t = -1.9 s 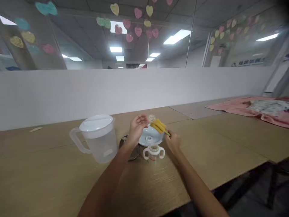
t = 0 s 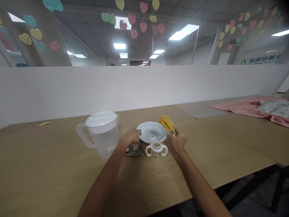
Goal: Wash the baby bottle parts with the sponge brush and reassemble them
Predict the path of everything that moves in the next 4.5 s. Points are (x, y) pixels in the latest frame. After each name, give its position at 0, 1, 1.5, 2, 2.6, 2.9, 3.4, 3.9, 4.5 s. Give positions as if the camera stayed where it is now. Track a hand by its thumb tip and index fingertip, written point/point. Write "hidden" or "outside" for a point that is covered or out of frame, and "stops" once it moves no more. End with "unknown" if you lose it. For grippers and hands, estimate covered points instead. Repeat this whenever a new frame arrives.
yellow sponge brush with green handle: (169, 126) (168, 126) (167, 127) (167, 126) (165, 128) (162, 130) (165, 127) (164, 128) (178, 118)
white collar ring with nipple: (152, 137) (152, 137) (152, 137) (151, 137) (159, 120) (145, 119) (133, 141) (133, 145) (133, 146)
clear straw with disc and white weight: (134, 146) (129, 147) (127, 146) (125, 145) stops
left hand: (136, 143)/(141, 136) (137, 146)/(136, 144) (145, 137)/(147, 139) (156, 140)/(152, 141) (157, 126)/(155, 116) (144, 124)/(146, 118) (133, 143)/(136, 136) (134, 143)/(139, 135) (163, 158)/(161, 147)
right hand: (173, 130)/(171, 134) (173, 130)/(171, 133) (172, 129)/(170, 132) (172, 129)/(170, 132) (169, 130)/(170, 135) (170, 130)/(170, 136) (172, 129)/(171, 135) (171, 130)/(170, 135) (176, 130)/(178, 127)

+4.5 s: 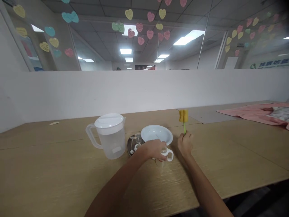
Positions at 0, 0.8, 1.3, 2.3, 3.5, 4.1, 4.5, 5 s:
yellow sponge brush with green handle: (184, 122) (174, 124) (169, 127) (162, 134) hidden (173, 145) stops
baby bottle with white handles: (163, 155) (152, 125) (149, 126) (149, 128) (176, 160) (164, 159) stops
left hand: (169, 162)/(167, 151) (157, 127)/(151, 119) (155, 130)/(152, 120) (153, 133)/(158, 127) (185, 167)/(180, 155) (171, 150)/(167, 141) unknown
right hand: (182, 134)/(184, 131) (185, 135)/(184, 134) (179, 130)/(182, 138) (174, 135)/(175, 141) (175, 139)/(174, 140) (176, 139)/(175, 136) (163, 136)/(161, 137) (162, 137)/(160, 139)

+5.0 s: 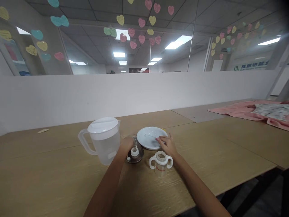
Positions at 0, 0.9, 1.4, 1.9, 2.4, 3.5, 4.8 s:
clear straw with disc and white weight: (129, 154) (149, 129) (151, 131) (151, 131) (151, 131) (153, 134) hidden
thin wire straw brush: (154, 139) (162, 131) (161, 131) stops
left hand: (138, 142)/(136, 139) (150, 130)/(152, 129) (152, 132)/(154, 131) (153, 132)/(154, 132) (152, 132)/(153, 131) (156, 135)/(157, 134) unknown
right hand: (157, 139)/(156, 141) (180, 127)/(176, 129) (180, 127)/(175, 131) (181, 127)/(175, 131) (181, 127)/(176, 132) (174, 128)/(171, 133) (168, 130)/(162, 133)

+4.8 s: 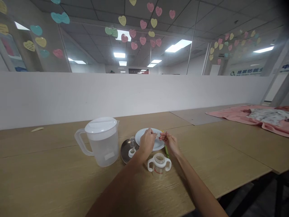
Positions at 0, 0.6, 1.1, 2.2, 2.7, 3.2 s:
thin wire straw brush: (160, 135) hidden hidden hidden hidden (167, 135)
right hand: (167, 132)/(161, 135) (183, 130)/(165, 126) (184, 137)/(162, 128) (176, 144)/(165, 132) (161, 137)/(162, 140) (173, 130)/(174, 137)

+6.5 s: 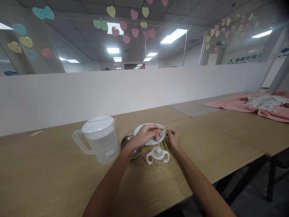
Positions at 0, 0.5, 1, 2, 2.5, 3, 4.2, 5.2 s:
white collar ring with nipple: hidden hidden (133, 150) (172, 136) (170, 129) (170, 131) (160, 149) (153, 151)
clear straw with disc and white weight: (159, 137) (160, 149) (160, 149) (160, 150) (160, 151) (158, 149) (159, 140) hidden
thin wire straw brush: (164, 131) (159, 133) (153, 135) (150, 135) stops
left hand: (162, 131)/(165, 131) (156, 147)/(157, 144) (133, 146)/(133, 144) (165, 141)/(167, 141) (163, 150)/(161, 152) (159, 150)/(154, 155) (158, 158)/(162, 140) (156, 163)/(160, 149)

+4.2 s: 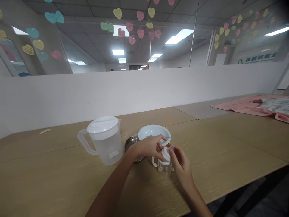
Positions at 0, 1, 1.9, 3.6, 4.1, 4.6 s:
baby bottle with white handles: (164, 163) (161, 166) (160, 163) (157, 158) (157, 159) (157, 161)
white collar ring with nipple: (167, 153) (162, 154) (162, 152) (159, 150) stops
clear plastic bottle cap: (135, 139) (135, 139) (135, 139) (146, 138) (145, 142) (151, 142)
left hand: (165, 162)/(168, 143) (162, 168)/(167, 153) (160, 169)/(164, 146) (148, 144)/(145, 137) (149, 150)/(144, 140) (154, 147)/(150, 135)
right hand: (170, 152)/(168, 147) (166, 162)/(164, 157) (159, 156)/(159, 145) (156, 152)/(158, 146) unknown

